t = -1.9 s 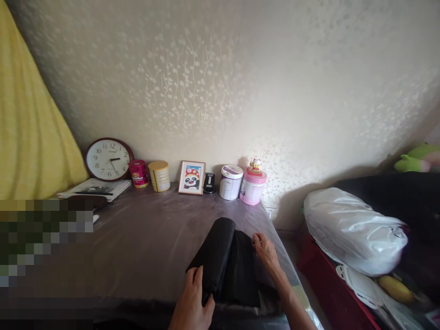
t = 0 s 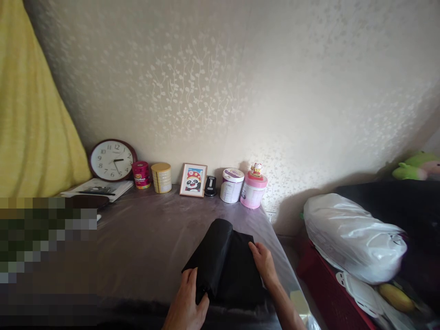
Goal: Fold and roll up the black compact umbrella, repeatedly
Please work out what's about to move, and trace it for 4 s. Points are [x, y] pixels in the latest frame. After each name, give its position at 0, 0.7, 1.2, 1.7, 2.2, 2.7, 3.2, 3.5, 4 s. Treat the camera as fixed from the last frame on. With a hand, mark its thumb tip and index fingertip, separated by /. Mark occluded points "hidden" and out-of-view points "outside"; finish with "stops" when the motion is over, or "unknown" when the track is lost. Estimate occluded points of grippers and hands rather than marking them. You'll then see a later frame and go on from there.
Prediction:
left hand: [203, 290]/[201, 269] [203, 295]/[200, 270] [200, 290]/[193, 274] [198, 306]/[208, 264] [198, 307]/[205, 262] [199, 301]/[204, 260] [198, 297]/[200, 258] [199, 298]/[201, 260] [198, 303]/[203, 262]
right hand: [250, 241]/[251, 252] [218, 224]/[218, 224] [210, 232]/[208, 235] [205, 248]/[200, 250] [222, 220]/[217, 219] [227, 282]/[220, 273] [250, 247]/[247, 248] [242, 238]/[242, 243] [235, 228]/[232, 236]

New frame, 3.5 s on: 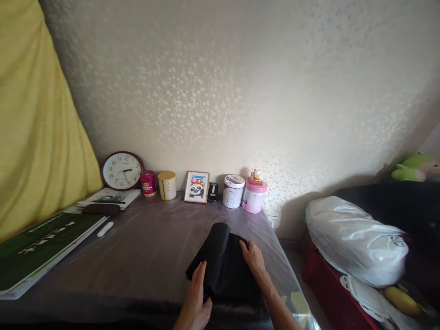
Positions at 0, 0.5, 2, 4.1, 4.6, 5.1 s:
black compact umbrella: [222, 263] [221, 262] [221, 267] hidden [236, 265] [245, 268]
left hand: [204, 298]/[205, 262] [204, 303]/[207, 264] [200, 313]/[210, 266] unknown
right hand: [244, 242]/[244, 247] [236, 232]/[234, 239] [208, 243]/[204, 246] unknown

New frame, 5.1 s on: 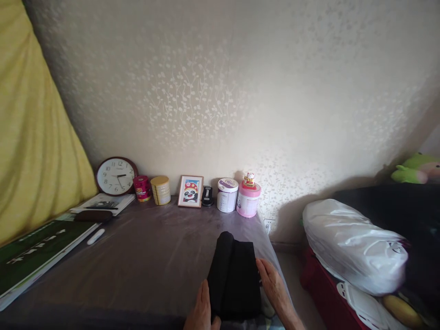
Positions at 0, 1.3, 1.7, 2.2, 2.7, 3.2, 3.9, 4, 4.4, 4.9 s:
right hand: [258, 260]/[252, 261] [215, 253]/[212, 259] [210, 265]/[207, 273] [220, 237]/[216, 241] [259, 256]/[257, 256] [245, 263]/[244, 262] [216, 253]/[218, 247] [216, 254]/[218, 247] [211, 256]/[209, 265] [207, 265]/[204, 273]

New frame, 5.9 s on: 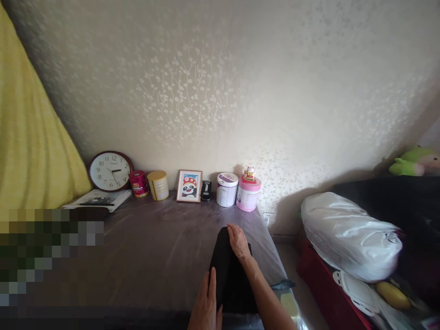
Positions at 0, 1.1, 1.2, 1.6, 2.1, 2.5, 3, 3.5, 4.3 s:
left hand: [212, 305]/[213, 269] [210, 312]/[209, 269] [210, 312]/[210, 269] [210, 314]/[210, 269] [211, 313]/[210, 273] [210, 310]/[200, 268] [210, 308]/[207, 275] [211, 305]/[212, 272] [207, 312]/[210, 270]
right hand: [230, 228]/[226, 225] [252, 256]/[249, 257] [248, 256]/[248, 254] [233, 247]/[232, 241] [218, 248]/[219, 240] [213, 251]/[211, 250] [213, 252]/[209, 255] [213, 255]/[208, 255] [232, 231]/[227, 226]

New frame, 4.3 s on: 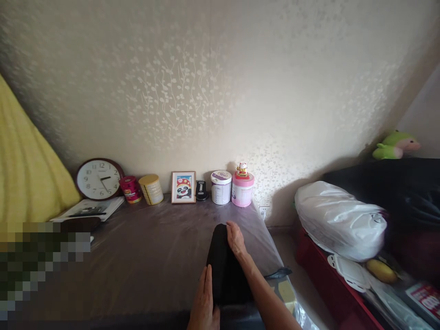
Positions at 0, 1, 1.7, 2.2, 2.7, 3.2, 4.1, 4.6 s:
right hand: [228, 228]/[224, 223] [247, 255]/[245, 254] [224, 245]/[225, 239] [213, 247]/[214, 240] [210, 247]/[207, 253] [209, 249]/[205, 252] [221, 226]/[217, 223] [225, 281]/[220, 286]

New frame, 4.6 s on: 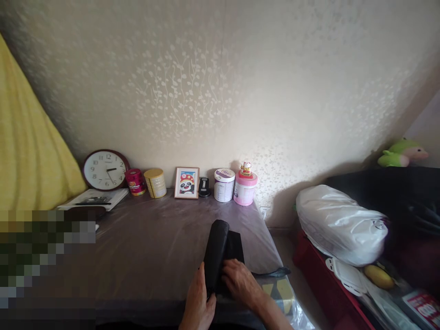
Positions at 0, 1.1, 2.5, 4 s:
right hand: [225, 275]/[220, 279] [231, 239]/[230, 235] [212, 247]/[207, 245] [240, 251]/[234, 248]

